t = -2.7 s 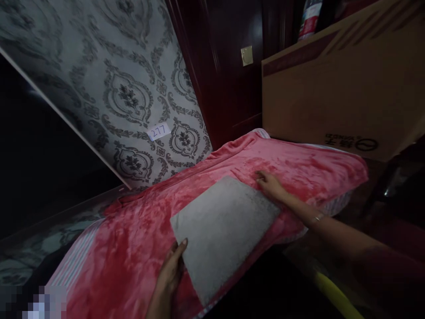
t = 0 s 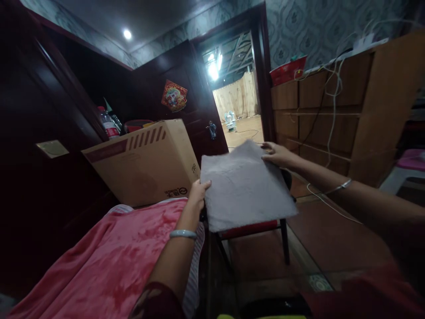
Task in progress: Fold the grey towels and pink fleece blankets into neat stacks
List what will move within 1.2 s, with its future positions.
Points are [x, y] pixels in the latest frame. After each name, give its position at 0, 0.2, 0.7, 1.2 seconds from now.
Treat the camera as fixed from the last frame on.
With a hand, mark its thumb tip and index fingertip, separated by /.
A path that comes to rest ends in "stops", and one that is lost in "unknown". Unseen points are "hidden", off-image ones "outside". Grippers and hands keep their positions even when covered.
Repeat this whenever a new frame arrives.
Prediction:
left hand: [214, 177]/[209, 172] [213, 182]/[210, 179] [212, 180]/[208, 183] [240, 193]/[227, 169]
right hand: [259, 156]/[257, 149] [261, 159]/[257, 159] [263, 156]/[260, 158] [244, 179]/[237, 163]

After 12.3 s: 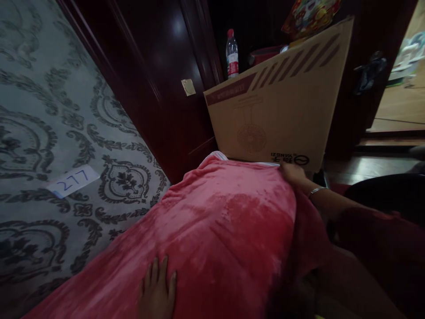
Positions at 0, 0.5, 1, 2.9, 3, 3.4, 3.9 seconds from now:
pink fleece blanket: [196, 248] [196, 246] [196, 249] [185, 257] [185, 256] [190, 241] [192, 251]
right hand: [281, 169]/[281, 169] [281, 171]/[286, 175] [288, 173]/[289, 173] [216, 166]/[217, 162] [215, 165]/[216, 160] [213, 189]/[209, 185] [228, 171]/[227, 169]

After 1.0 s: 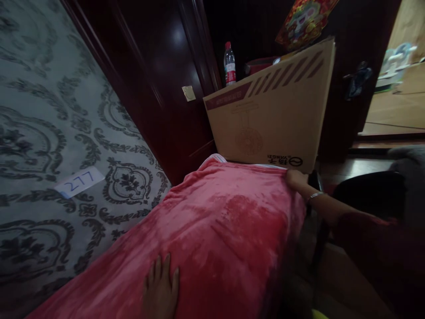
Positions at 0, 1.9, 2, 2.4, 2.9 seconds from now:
pink fleece blanket: [196, 248] [185, 257] [185, 257] [190, 240] [192, 251]
right hand: [283, 174]/[284, 174] [215, 168]/[216, 164] [214, 167]/[215, 162] [212, 190]/[208, 186] [226, 173]/[226, 170]

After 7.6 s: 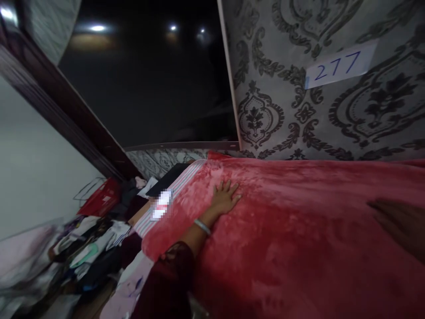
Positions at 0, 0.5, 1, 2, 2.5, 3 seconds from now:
pink fleece blanket: [312, 235] [327, 245] [333, 247] [350, 253] [360, 239] [395, 265]
left hand: [243, 196]/[239, 184] [201, 201]/[197, 192] unknown

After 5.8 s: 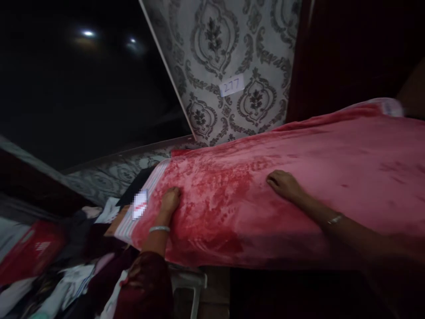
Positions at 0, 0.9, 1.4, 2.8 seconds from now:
pink fleece blanket: [279, 191] [269, 190] [270, 193] [267, 191]
left hand: [187, 193]/[186, 189] [160, 189]/[157, 190] [163, 186]/[162, 186] unknown
right hand: [269, 179]/[268, 182] [267, 180]/[266, 183] [268, 180]/[267, 182] [241, 171]/[239, 174]

